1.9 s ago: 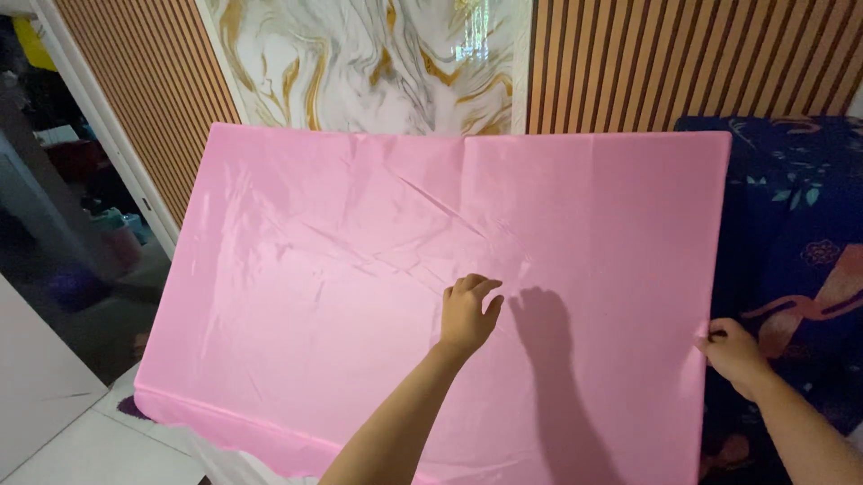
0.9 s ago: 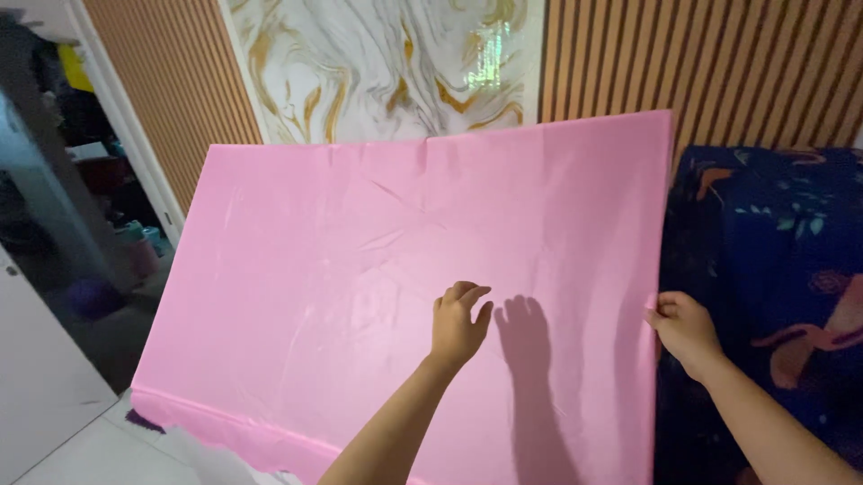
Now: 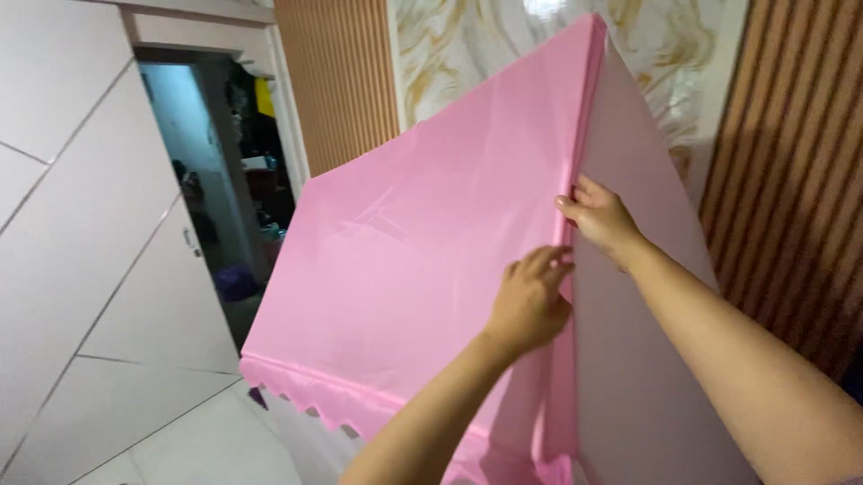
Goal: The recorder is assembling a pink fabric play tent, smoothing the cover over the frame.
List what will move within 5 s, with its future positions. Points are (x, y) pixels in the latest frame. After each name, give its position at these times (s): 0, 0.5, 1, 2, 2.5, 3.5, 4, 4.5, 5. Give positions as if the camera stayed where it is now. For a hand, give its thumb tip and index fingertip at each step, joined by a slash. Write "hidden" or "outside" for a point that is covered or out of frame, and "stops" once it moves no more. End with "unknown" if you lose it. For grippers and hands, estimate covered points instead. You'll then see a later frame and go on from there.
pink fabric play tent: (472, 276) (491, 273) (488, 275) (486, 294) (503, 291) (455, 289) (460, 293) (449, 283) (448, 280)
left hand: (553, 300)/(571, 266) (419, 210)/(429, 188) (370, 233)/(372, 202) (330, 300)/(316, 271) (364, 350)/(326, 299) (329, 338)/(305, 307) (338, 342)/(313, 321) (332, 342)/(313, 320) (334, 352)/(307, 330)
right hand: (558, 201)/(581, 175) (460, 344)/(468, 288) (390, 388)/(394, 316) (445, 461)/(437, 380) outside/(415, 409) (571, 470)/(586, 431) (568, 474)/(590, 441) (593, 475)/(582, 445) (587, 471)/(584, 446)

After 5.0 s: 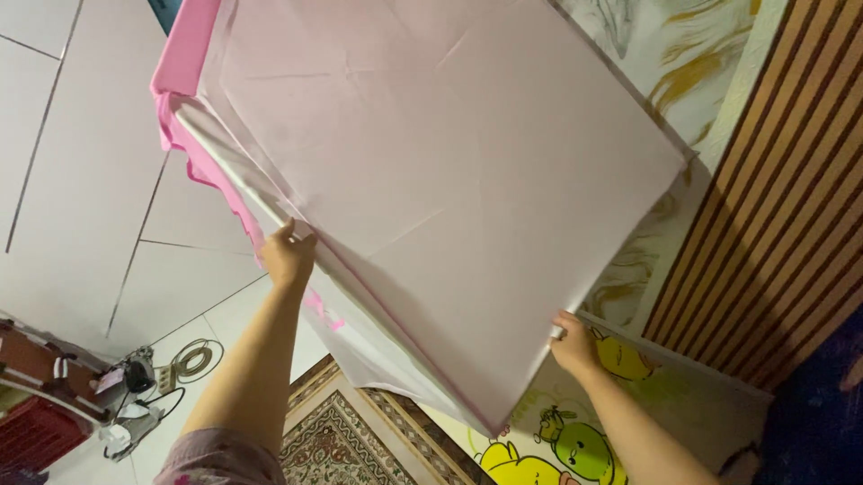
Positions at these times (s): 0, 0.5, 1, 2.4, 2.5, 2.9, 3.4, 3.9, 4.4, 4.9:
pink fabric play tent: (418, 168) (446, 179) (427, 186) (452, 195) (460, 196) (493, 206) (551, 229) (599, 272) (548, 228) (548, 228)
left hand: (313, 237)/(287, 218) (365, 256)/(349, 240) (415, 323)/(416, 298) (428, 207)/(419, 193) (456, 226)/(448, 211) (579, 320)/(572, 315) (680, 404)/(647, 382) (509, 284)/(507, 276) (436, 297)/(435, 291) (288, 302)/(289, 302)
right hand: (550, 339)/(551, 320) (514, 261)/(507, 247) (310, 203)/(312, 167) (447, 272)/(449, 233) (472, 284)/(469, 248) (642, 110)/(667, 104) (833, 217)/(859, 197) outside outside (573, 191)/(570, 182)

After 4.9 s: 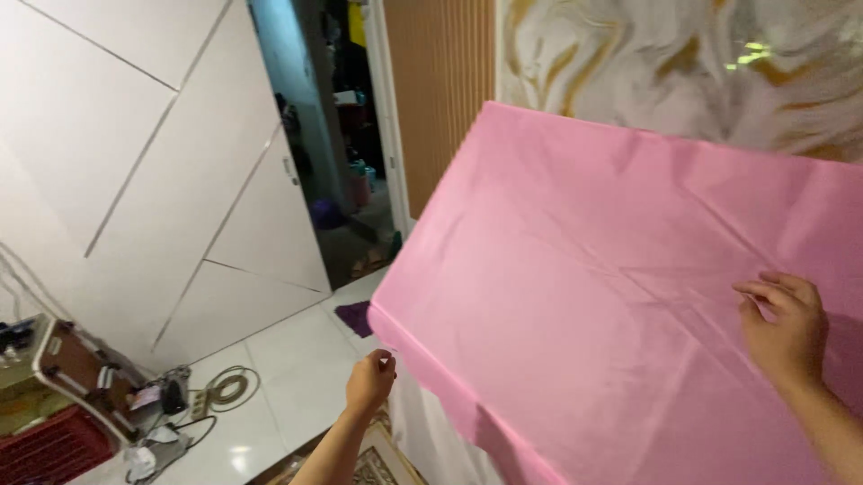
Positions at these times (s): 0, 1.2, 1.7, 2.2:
left hand: (393, 359)/(390, 358) (367, 241)/(368, 238) (387, 225)/(392, 222) (427, 236)/(435, 232)
right hand: (745, 301)/(743, 292) (469, 202)/(470, 189) (460, 198)/(461, 188) (484, 217)/(487, 211)

